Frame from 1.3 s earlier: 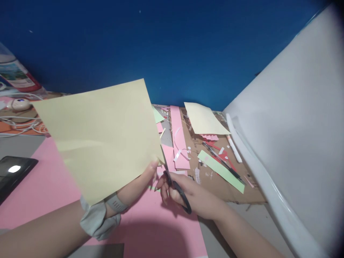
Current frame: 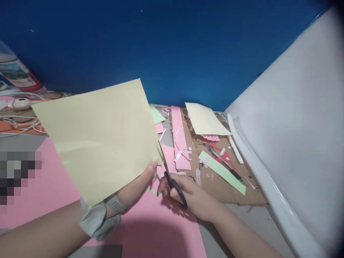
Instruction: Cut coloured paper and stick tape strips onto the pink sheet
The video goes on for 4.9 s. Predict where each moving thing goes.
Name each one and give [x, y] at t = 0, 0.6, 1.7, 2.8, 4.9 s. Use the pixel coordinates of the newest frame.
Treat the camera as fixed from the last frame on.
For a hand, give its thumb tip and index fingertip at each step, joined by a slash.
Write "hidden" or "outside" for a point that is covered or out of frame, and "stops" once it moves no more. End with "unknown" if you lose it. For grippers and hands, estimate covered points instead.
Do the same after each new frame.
large pale yellow paper sheet: [103, 135] [103, 135] [104, 136] [104, 137] [150, 149]
black-handled scissors: [168, 174] [167, 171] [167, 170] [167, 170] [215, 156]
left hand: [156, 161]/[149, 178] [155, 160]/[149, 178] [155, 159]/[150, 178] [154, 159]/[150, 178] [172, 182]/[176, 176]
right hand: [168, 189]/[163, 194] [164, 184]/[163, 194] [162, 181]/[167, 196] [165, 180]/[167, 194] [184, 161]/[185, 160]

